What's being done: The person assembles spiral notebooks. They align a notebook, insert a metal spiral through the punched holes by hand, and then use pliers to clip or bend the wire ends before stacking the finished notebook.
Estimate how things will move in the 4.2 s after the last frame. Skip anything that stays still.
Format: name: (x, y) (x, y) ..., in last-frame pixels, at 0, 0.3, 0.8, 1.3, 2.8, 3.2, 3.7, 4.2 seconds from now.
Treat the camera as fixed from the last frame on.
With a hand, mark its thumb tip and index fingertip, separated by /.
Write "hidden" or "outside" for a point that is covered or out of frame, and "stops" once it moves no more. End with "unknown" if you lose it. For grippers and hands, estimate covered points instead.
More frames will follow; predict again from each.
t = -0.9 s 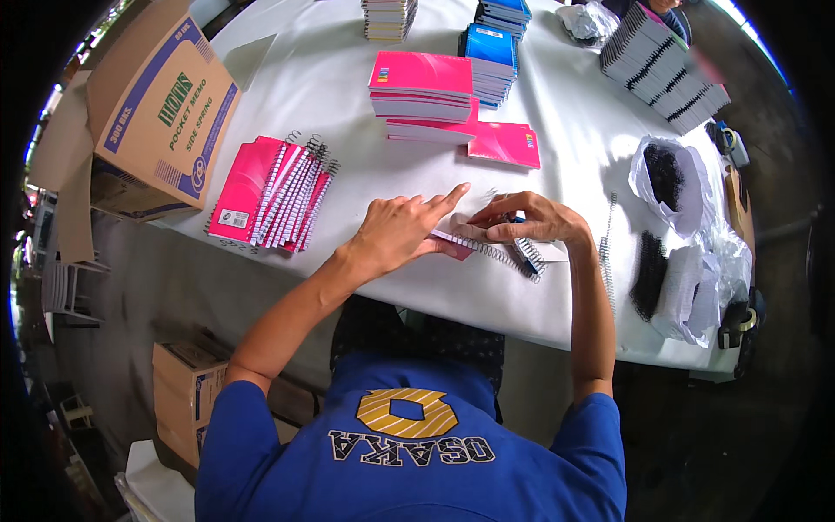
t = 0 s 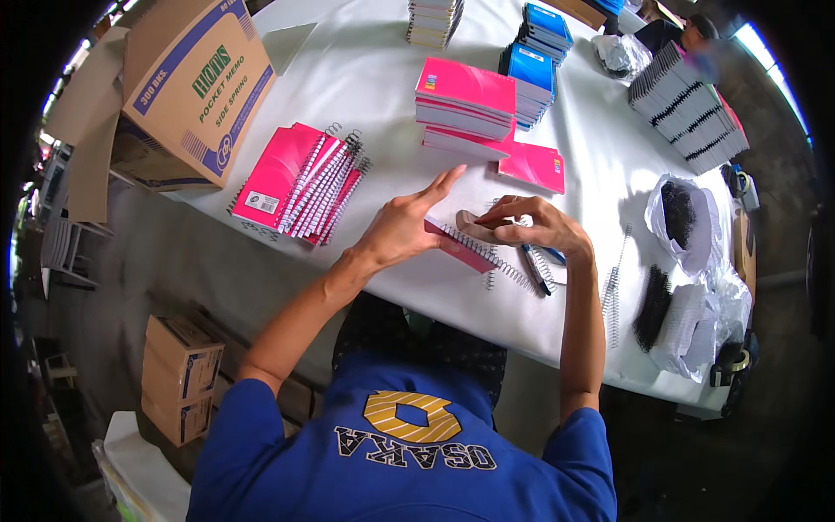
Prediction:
pink spiral notebook: (459, 248) (462, 244) (461, 244) (457, 241) (472, 206) (387, 139) (250, 131) (290, 170)
brown pressing pad: (485, 231) (491, 225) (503, 215) (592, 221) stops
blue-handled pliers: (539, 265) (539, 265) (539, 265) (533, 256) (481, 272) (559, 246) (552, 257) (552, 257)
left hand: (455, 246)/(461, 166) (448, 239)/(438, 169) (441, 239)/(448, 193) (434, 231)/(454, 209) (463, 230)/(468, 188) (374, 184)/(378, 127) (239, 127)/(257, 104) (290, 142)/(298, 126)
right hand: (516, 237)/(490, 224) (524, 226)/(487, 222) (526, 222)/(510, 209) (539, 246)/(548, 245) (488, 269)/(477, 256) (546, 249)/(554, 225) (270, 162)/(251, 136) (334, 175)/(346, 157)

